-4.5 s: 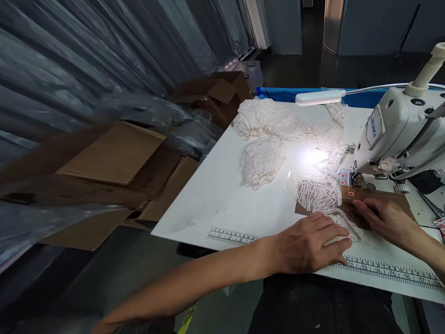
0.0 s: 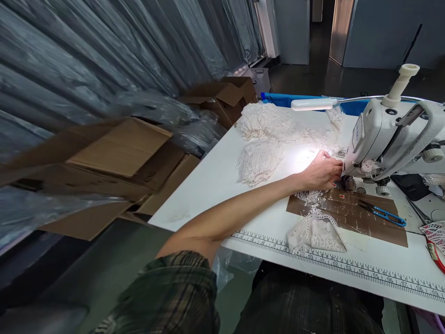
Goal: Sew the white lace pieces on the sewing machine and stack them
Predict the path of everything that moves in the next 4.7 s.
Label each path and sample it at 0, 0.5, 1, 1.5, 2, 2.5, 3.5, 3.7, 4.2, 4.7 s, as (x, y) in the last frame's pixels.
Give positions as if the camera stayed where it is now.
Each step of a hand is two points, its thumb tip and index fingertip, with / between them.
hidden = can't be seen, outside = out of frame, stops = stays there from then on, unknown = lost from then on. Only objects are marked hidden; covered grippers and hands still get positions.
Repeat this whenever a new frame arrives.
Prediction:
white lace piece: (316, 234) (316, 234) (316, 234) (316, 234) (316, 234) (316, 234) (316, 234) (320, 235) (315, 210) (317, 209)
white lace piece: (316, 190) (312, 186) (314, 191) (326, 185) (327, 179) (327, 173) (331, 170) (334, 168) stops
blue thread snips: (383, 214) (383, 214) (383, 214) (383, 214) (383, 214) (383, 214) (401, 219) stops
left hand: (336, 176)/(334, 181) (334, 159)/(332, 165) (323, 192)/(322, 186) (336, 194)/(336, 187) (334, 185)/(340, 181) (334, 189)/(336, 191) (329, 181)/(325, 182) (325, 220)/(313, 213) (322, 198)/(313, 191) (328, 204)/(331, 192)

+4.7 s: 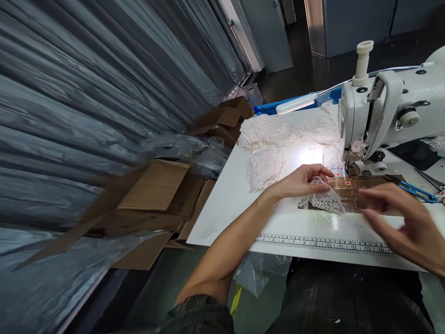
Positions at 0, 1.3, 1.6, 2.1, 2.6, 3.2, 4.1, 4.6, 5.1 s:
white lace piece: (325, 199) (319, 186) (322, 196) (317, 188) (331, 188) (328, 185) (328, 190) stops
left hand: (331, 191)/(334, 179) (322, 161)/(316, 170) (326, 174)/(318, 168) (332, 199)/(332, 201) (326, 188)/(343, 176) (336, 185)/(327, 188) (339, 189)/(331, 170) (340, 188)/(332, 171) (338, 186)/(330, 174)
right hand: (355, 213)/(350, 191) (331, 191)/(338, 193) (345, 196)/(352, 199) (343, 194)/(334, 189) (345, 185)/(341, 183) (345, 183)/(341, 181) (345, 186)/(347, 190) (344, 187)/(347, 190) (348, 185)/(349, 187)

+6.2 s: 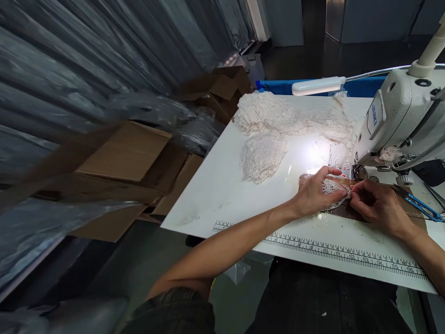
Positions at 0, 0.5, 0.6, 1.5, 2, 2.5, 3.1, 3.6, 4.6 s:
white lace piece: (332, 191) (334, 191) (334, 194) (340, 206) (341, 210) (335, 207) (337, 197) (333, 203) (342, 199)
left hand: (347, 194)/(340, 175) (350, 195)/(347, 181) (349, 193)/(349, 189) (344, 202)/(349, 193) (347, 205)/(353, 196) (347, 212)/(355, 198) (343, 195)/(339, 167) (342, 188)/(332, 167) (342, 178)/(329, 166)
right hand: (353, 195)/(353, 200) (356, 192)/(358, 195) (356, 193)/(358, 197) (363, 219)/(367, 229) (359, 212)/(359, 225) (354, 211)/(354, 222) (370, 227)/(368, 232) (344, 207)/(353, 219) (343, 192)/(342, 194)

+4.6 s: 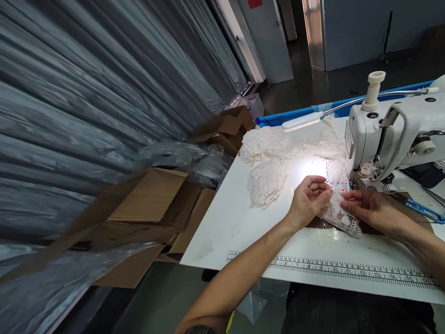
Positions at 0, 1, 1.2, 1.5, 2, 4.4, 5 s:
white lace piece: (339, 212) (342, 225) (342, 228) (333, 210) (333, 210) (336, 204) (336, 204)
left hand: (335, 193)/(323, 183) (347, 213)/(345, 199) (343, 210)/(349, 200) (329, 193)/(327, 176) (332, 202)/(327, 181) (341, 212)/(338, 211) (342, 209)/(339, 201)
right hand: (336, 206)/(339, 208) (351, 194)/(355, 199) (345, 197)/(354, 204) (367, 323)/(372, 324) (334, 218)/(339, 222) unknown

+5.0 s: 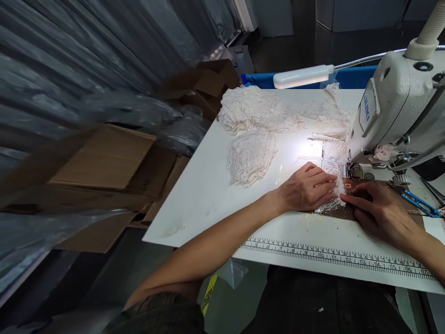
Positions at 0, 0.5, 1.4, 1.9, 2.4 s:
left hand: (337, 197)/(334, 187) (338, 190)/(343, 177) stops
right hand: (356, 205)/(341, 198) (357, 201)/(342, 191) (358, 198)/(343, 187) (360, 198)/(346, 188) (361, 197)/(347, 187)

